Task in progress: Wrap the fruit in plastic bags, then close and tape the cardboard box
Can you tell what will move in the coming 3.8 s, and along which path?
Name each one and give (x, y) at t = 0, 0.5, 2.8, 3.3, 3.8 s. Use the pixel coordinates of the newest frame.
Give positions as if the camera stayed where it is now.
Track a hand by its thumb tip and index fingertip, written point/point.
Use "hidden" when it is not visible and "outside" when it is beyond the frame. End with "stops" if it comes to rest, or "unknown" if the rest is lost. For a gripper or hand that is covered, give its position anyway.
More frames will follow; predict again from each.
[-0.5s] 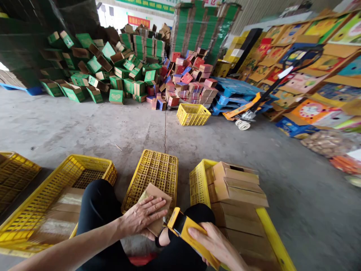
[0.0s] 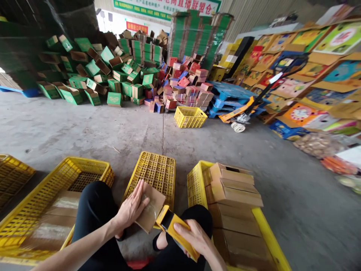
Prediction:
brown cardboard box: (148, 206) (137, 206) (155, 209) (152, 208) (151, 208)
yellow tape dispenser: (177, 231) (158, 224) hidden (154, 201) (153, 201)
left hand: (146, 200)/(142, 181) (134, 184)/(132, 192) (134, 212)/(137, 189) (133, 206)/(134, 184) (134, 204)/(138, 184)
right hand: (175, 221)/(180, 230) (158, 215)/(159, 223) unknown

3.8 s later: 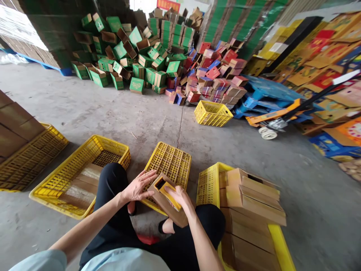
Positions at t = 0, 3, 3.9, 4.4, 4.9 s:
brown cardboard box: (169, 200) (162, 196) (163, 195) (159, 191) (159, 191)
yellow tape dispenser: (169, 193) (169, 198) (175, 203) (169, 198) (169, 198)
left hand: (153, 193)/(157, 174) (155, 206)/(160, 181) (157, 210)/(163, 185) (152, 203)/(160, 181) (155, 206)/(161, 181)
right hand: (166, 185)/(169, 199) (168, 190)/(172, 199) (173, 195)/(176, 203) (168, 191)/(170, 200) (167, 190)/(170, 200)

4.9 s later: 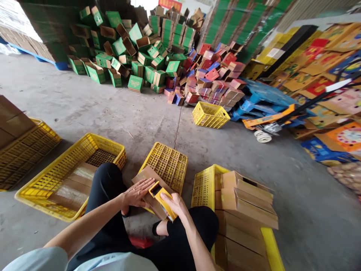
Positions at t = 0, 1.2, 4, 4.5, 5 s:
brown cardboard box: (153, 193) (154, 191) (150, 183) (149, 184) (149, 187)
yellow tape dispenser: (164, 200) (176, 213) hidden (183, 233) (181, 232)
left hand: (149, 208)/(156, 183) (152, 213)/(160, 186) (154, 225)/(166, 200) (153, 224)/(166, 203) (154, 228)/(166, 203)
right hand: (162, 192)/(165, 202) (174, 205)/(178, 215) unknown

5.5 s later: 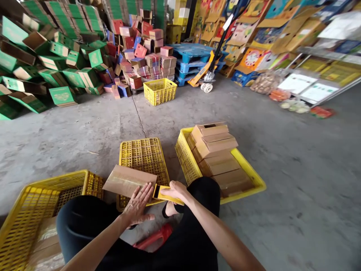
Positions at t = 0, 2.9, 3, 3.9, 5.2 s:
brown cardboard box: (129, 186) (145, 189) (142, 190) (142, 191) (139, 192)
yellow tape dispenser: (168, 194) (156, 163) stops
left hand: (155, 216)/(153, 188) (127, 187)/(118, 177) (122, 186)/(114, 178) (113, 187)/(118, 182) (148, 201)/(145, 188)

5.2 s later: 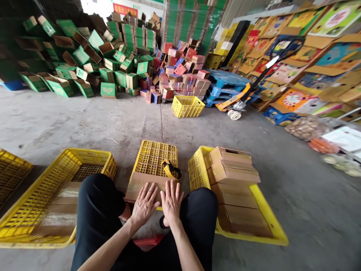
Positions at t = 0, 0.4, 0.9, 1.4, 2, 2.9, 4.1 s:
left hand: (157, 201)/(158, 188) (141, 190)/(142, 179) (150, 206)/(155, 192) (140, 209)/(146, 191) (140, 205)/(146, 189) (136, 210)/(144, 193) (137, 194)/(142, 181)
right hand: (162, 192)/(165, 182) (163, 193)/(167, 183) (156, 201)/(156, 189) (157, 205)/(157, 192) (145, 206)/(144, 191) (159, 206)/(163, 194) (145, 188)/(141, 179)

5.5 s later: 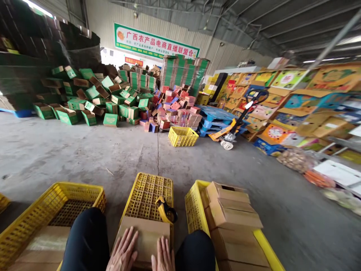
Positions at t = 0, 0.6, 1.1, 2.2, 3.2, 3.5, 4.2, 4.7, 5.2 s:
left hand: (131, 247)/(138, 233) (138, 259)/(144, 238) (129, 249)/(127, 231) (129, 251)/(131, 232) (130, 232)/(127, 216) (130, 235)/(131, 220) (141, 256)/(146, 242) unknown
right hand: (154, 254)/(157, 238) (145, 253)/(149, 236) (153, 258)/(163, 239) (146, 261)/(155, 239) (155, 238)/(162, 222) (149, 247)/(159, 227) unknown

